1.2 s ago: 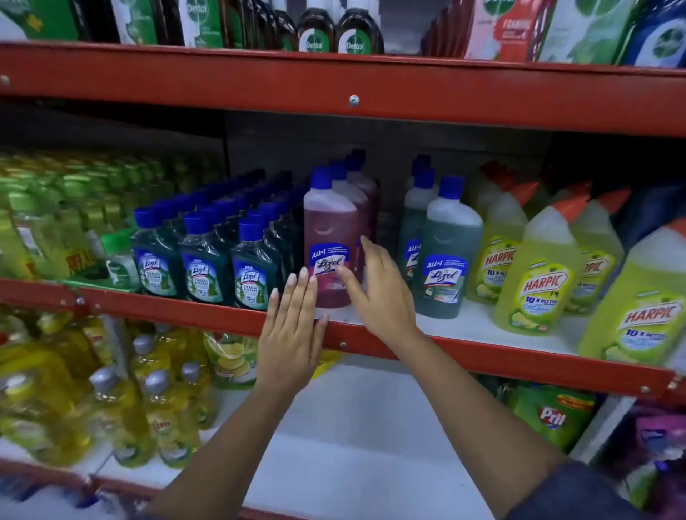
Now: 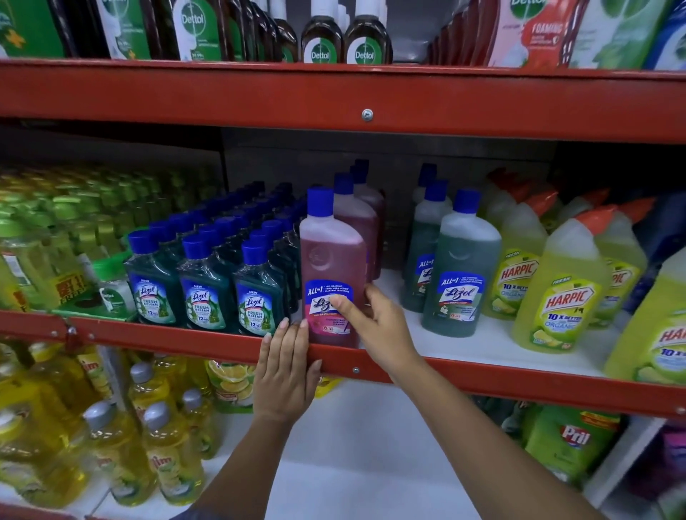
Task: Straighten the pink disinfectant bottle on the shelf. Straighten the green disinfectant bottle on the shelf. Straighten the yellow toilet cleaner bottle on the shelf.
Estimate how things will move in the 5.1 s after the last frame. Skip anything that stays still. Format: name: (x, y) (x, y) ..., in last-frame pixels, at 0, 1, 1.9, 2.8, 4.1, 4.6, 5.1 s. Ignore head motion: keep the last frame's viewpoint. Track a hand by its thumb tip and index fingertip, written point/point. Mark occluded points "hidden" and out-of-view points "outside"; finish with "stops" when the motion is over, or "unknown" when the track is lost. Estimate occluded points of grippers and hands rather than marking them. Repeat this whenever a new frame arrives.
green Lizol disinfectant bottle: (461, 267) (463, 266) (475, 287) stops
yellow Harpic toilet cleaner bottle: (562, 285) (562, 285) (562, 285) (574, 296) (591, 305) stops
left hand: (314, 348)/(297, 318) (315, 349)/(295, 318) (315, 349)/(295, 319) (315, 350)/(294, 320) (329, 335)/(302, 290) (319, 308)/(307, 284) (326, 307)/(312, 284)
right hand: (332, 297)/(342, 287) (466, 278)/(463, 270) (499, 313)/(495, 295) (559, 264)/(598, 267) (358, 318)/(387, 280) (337, 303)/(358, 281) (342, 300)/(366, 278)

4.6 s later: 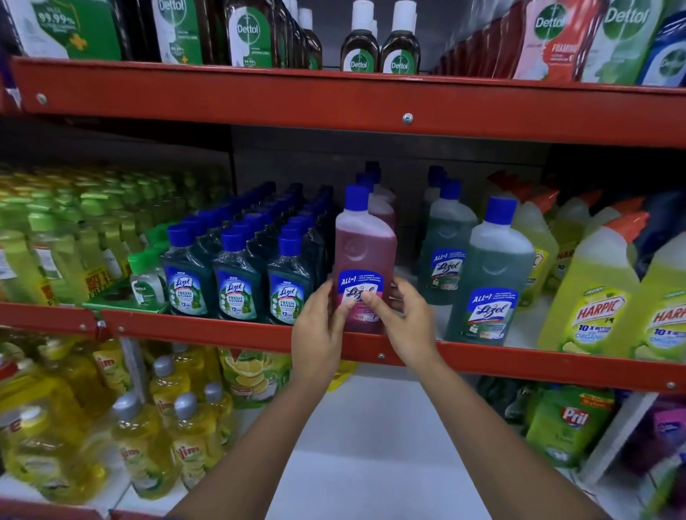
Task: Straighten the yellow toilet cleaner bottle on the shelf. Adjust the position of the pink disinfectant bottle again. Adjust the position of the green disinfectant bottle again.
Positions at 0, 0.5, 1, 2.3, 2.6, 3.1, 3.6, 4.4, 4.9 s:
green Lizol disinfectant bottle: (493, 277) (493, 277) (493, 277) (467, 271) stops
yellow Harpic toilet cleaner bottle: (592, 292) (592, 292) (592, 292) (592, 292) (592, 292) (592, 292) (592, 292) (565, 283) (558, 282)
left hand: (350, 297)/(336, 276) (356, 296)/(339, 275) (360, 298)/(342, 275) (453, 304)/(435, 286) (451, 304)/(434, 287) (454, 304)/(436, 289) (520, 317)/(508, 298) (533, 331)/(534, 293) (534, 334)/(531, 292)
right hand: (365, 292)/(381, 273) (370, 290)/(389, 269) (370, 291)/(387, 270) (471, 310)/(490, 290) (469, 308)/(490, 287) (473, 309)/(490, 286) (582, 305)/(588, 289) (596, 315)/(605, 296) (583, 319)/(593, 293)

